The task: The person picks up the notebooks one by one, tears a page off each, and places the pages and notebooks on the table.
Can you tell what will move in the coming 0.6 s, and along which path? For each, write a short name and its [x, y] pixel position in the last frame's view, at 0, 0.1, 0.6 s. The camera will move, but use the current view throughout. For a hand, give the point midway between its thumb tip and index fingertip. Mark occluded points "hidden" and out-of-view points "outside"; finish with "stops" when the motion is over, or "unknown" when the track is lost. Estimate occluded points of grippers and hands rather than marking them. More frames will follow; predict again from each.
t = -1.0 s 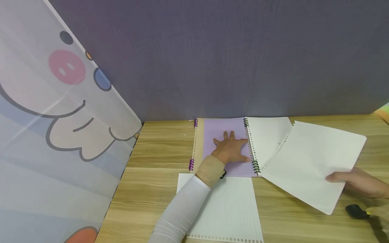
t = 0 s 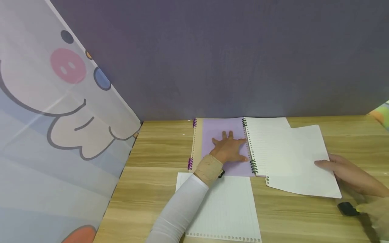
white lined notebook page: hidden [297, 159] [293, 143]

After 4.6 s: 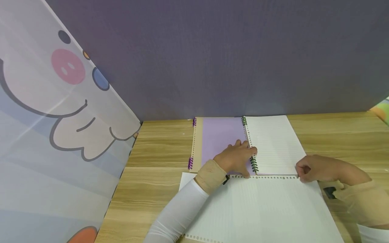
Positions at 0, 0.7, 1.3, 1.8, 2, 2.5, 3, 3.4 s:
left hand: [254, 171] [253, 171] [253, 172] [257, 168] [258, 167] [238, 152] [228, 133] unknown
right hand: [308, 182] [289, 165] [285, 164] stops

